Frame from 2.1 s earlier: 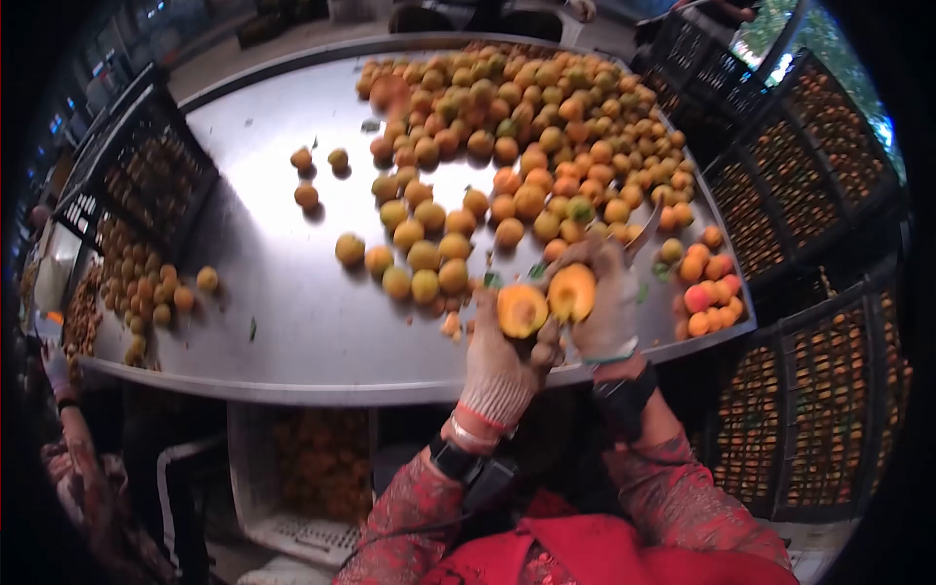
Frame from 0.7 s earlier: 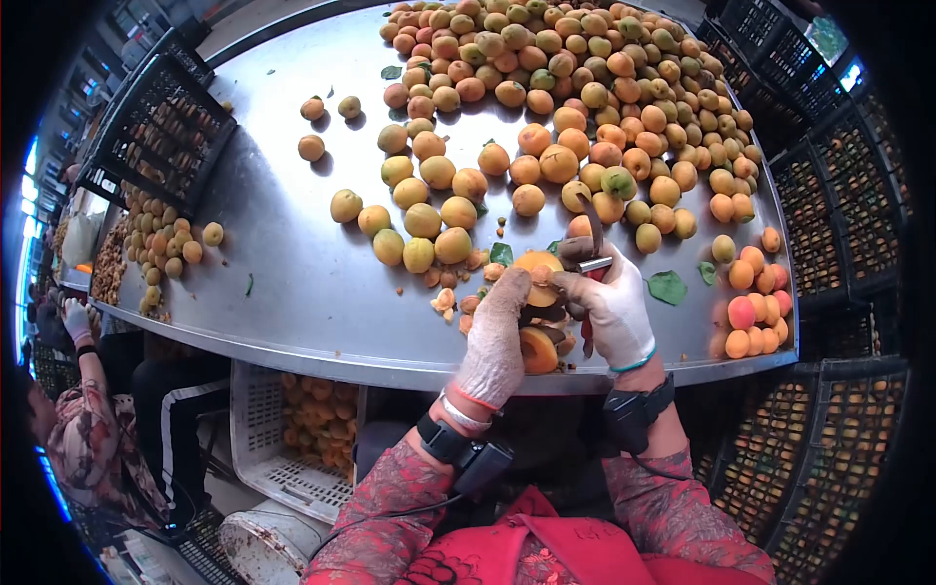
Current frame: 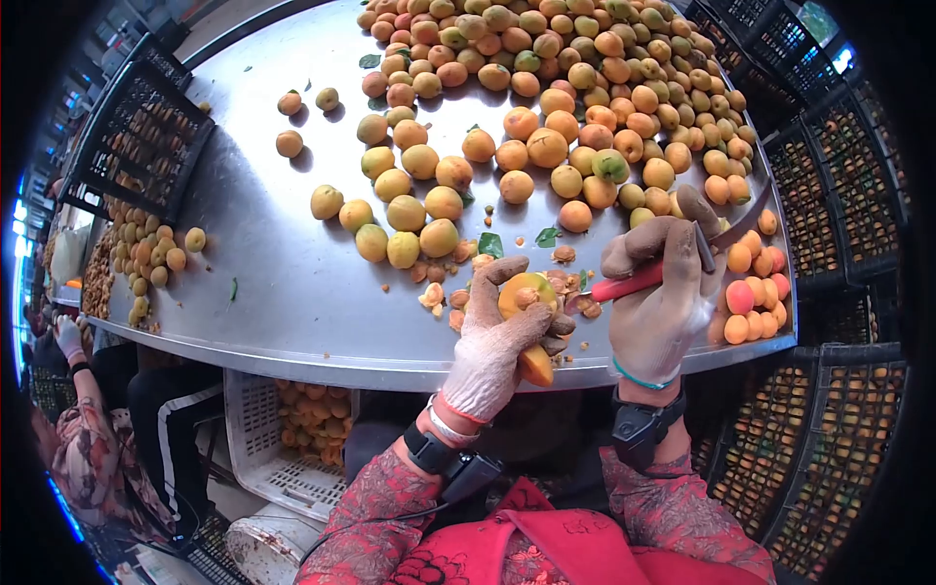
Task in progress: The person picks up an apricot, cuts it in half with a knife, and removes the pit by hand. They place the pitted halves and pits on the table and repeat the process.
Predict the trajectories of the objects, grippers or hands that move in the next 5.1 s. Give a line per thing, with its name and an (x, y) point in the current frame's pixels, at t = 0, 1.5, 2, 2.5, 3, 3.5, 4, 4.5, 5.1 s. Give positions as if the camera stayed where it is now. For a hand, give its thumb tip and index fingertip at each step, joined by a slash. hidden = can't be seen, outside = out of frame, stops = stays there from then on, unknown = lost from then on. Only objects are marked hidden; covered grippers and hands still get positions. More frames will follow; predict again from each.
red-handled curved knife: (687, 260) (663, 298) (694, 300) (669, 313) (666, 334) (544, 343) (625, 340) (607, 409) (624, 427)
orange apricot, halved: (528, 314) (520, 354) (530, 381) (536, 410) (518, 400) (519, 411) (379, 453) hidden hidden
left hand: (547, 307)/(524, 266) (550, 355)/(535, 315) (553, 392)/(551, 349) (557, 428)/(569, 383) (544, 396)/(561, 377) (535, 370)/(565, 376) (353, 422)/(376, 397) (251, 411)/(248, 398) (454, 271)/(421, 241)
right hand: (689, 223)/(671, 191) (601, 285)/(596, 277) (646, 273)/(630, 309) (639, 287)/(621, 307) (632, 332)/(609, 329) (528, 389)/(534, 335) (579, 349)/(587, 319) (590, 423)/(575, 398) (602, 442)/(608, 429)

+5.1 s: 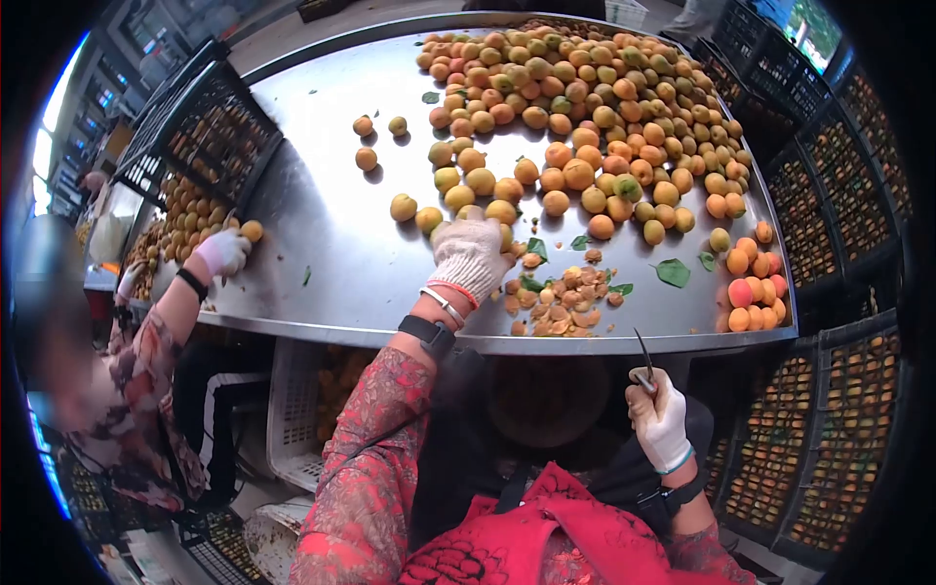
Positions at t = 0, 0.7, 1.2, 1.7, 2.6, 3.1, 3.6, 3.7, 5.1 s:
red-handled curved knife: (646, 374) (655, 370) (647, 422) (629, 518) (598, 522) (601, 506) (599, 499) (593, 492) (585, 472)
yellow-green apricot: (499, 237) (517, 253) (571, 396) (599, 502) (572, 483) (555, 486) (558, 477) (558, 476) (565, 434)
left hand: (512, 258)/(487, 235) (520, 278)/(515, 245) (580, 445)/(586, 374) (604, 554)/(616, 487) (571, 512)/(582, 479) (561, 532)/(574, 468) (568, 518)/(574, 466) (571, 518)/(577, 467) (530, 441)/(586, 421)
right hand: (630, 387)/(634, 380) (641, 385)/(636, 378) (634, 457)/(625, 433) (619, 548)/(626, 519) (614, 526)/(586, 552) (588, 533)/(604, 514) (582, 522)/(599, 507) (576, 513)/(591, 497) (562, 493)/(579, 472)

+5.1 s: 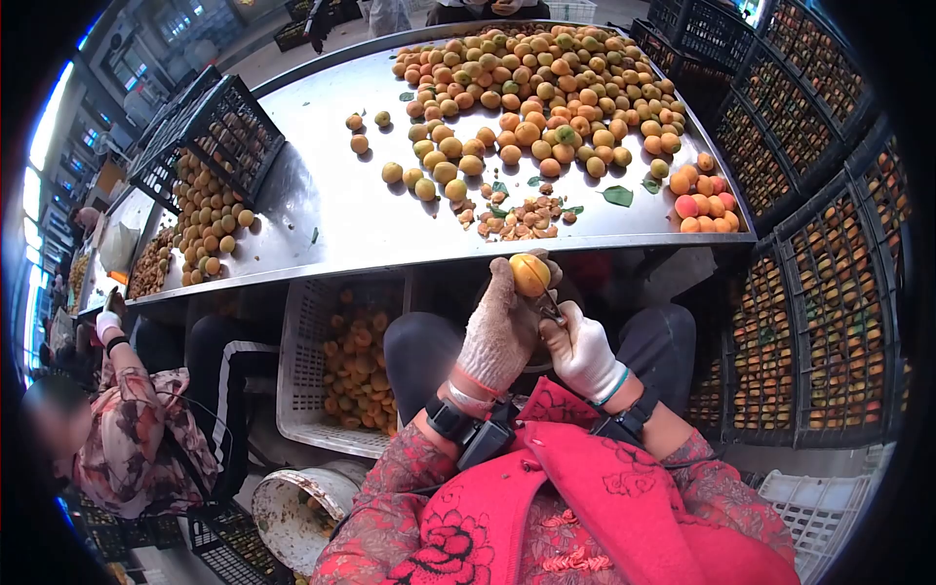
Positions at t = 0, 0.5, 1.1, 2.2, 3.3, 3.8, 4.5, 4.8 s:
red-handled curved knife: (554, 309) (555, 306) (555, 307) (545, 315) (535, 285) (529, 280) (570, 295) (584, 281)
left hand: (494, 259)/(538, 252) (503, 264)/(537, 252) (509, 258)/(558, 266) (535, 287)/(542, 285) (547, 294)/(546, 274) (532, 290)/(533, 269) (516, 280)/(522, 253) (516, 282)/(535, 260)
right hand: (538, 326)/(551, 317) (538, 326)/(555, 322) (535, 323)/(548, 315) (545, 330)/(532, 340) (534, 316)/(532, 282) (529, 317)/(520, 280) (547, 294)/(536, 273) (570, 262)/(551, 276)

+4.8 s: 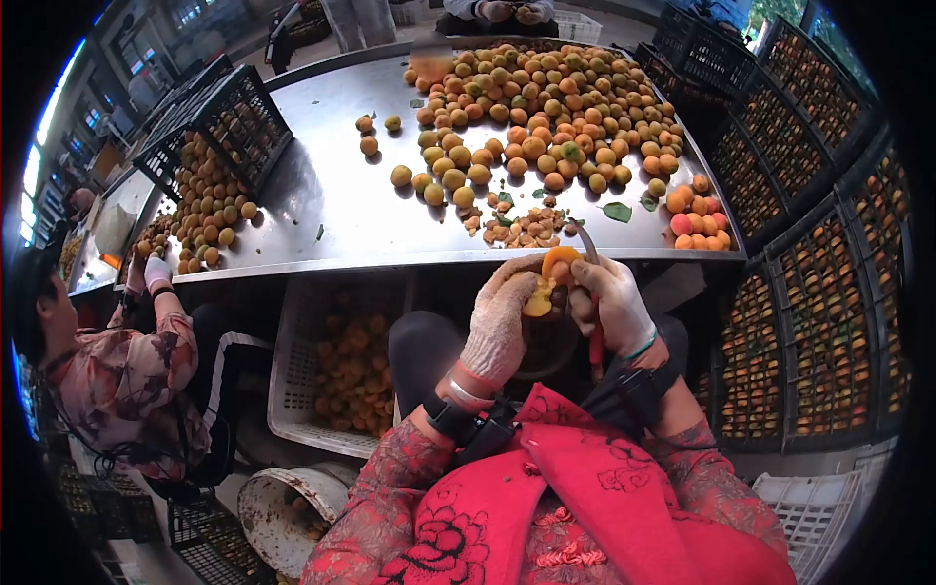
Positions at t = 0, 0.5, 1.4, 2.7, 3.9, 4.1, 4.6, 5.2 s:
red-handled curved knife: (592, 281) (561, 281) (629, 250) (635, 263) (615, 252) (640, 246) (636, 241) (616, 251)
yellow-green apricot: (550, 281) (534, 281) (526, 303) (539, 296) (553, 316) (553, 316) (559, 310) hidden
left hand: (530, 278)/(547, 260) (533, 286)/(540, 271) (547, 317)/(537, 280) (558, 298)/(552, 287) (568, 330)/(559, 300) (568, 327)/(563, 306) (568, 329)/(564, 289) (562, 332)/(571, 304)
right hand: (580, 262)/(562, 275) (544, 291)/(539, 289) (590, 244)/(614, 175) (581, 253)/(588, 214) (614, 213)/(608, 215) (616, 228)/(607, 219) (613, 227)/(607, 222) (604, 236)/(592, 243)

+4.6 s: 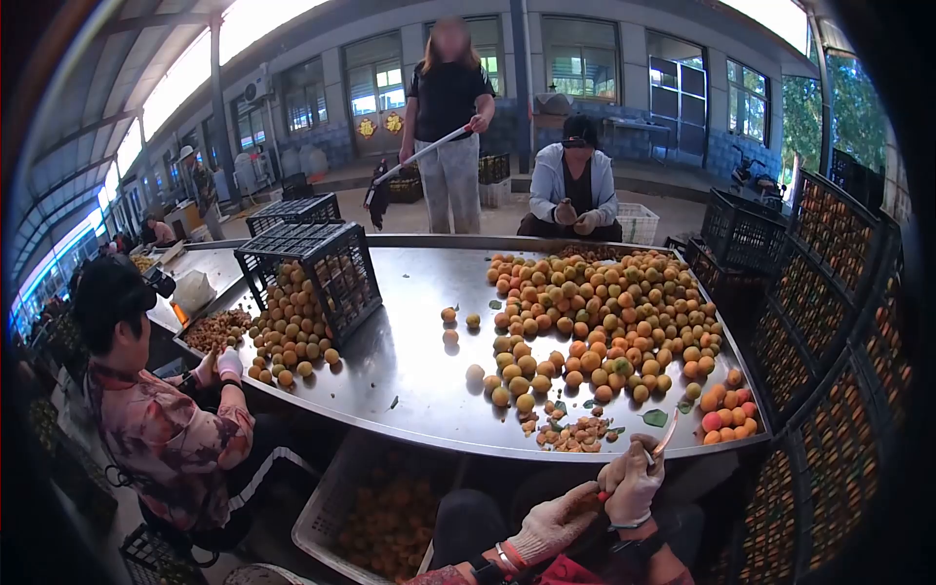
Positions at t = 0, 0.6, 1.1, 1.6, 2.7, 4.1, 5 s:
red-handled curved knife: (655, 450) (644, 455) (639, 459) (602, 470) (617, 489) (618, 489) (610, 499)
left hand: (595, 516)/(596, 486) (589, 518)/(600, 497) (589, 521)/(596, 507) (588, 503)/(598, 482) (579, 503)/(582, 489) (581, 495)/(585, 489) (584, 495)/(590, 501)
right hand: (639, 441)/(635, 438) (636, 444)/(626, 450) (631, 445)/(621, 453) (588, 491)/(581, 483) (591, 495)/(592, 485) (592, 497)/(594, 487) (594, 499)/(598, 492)

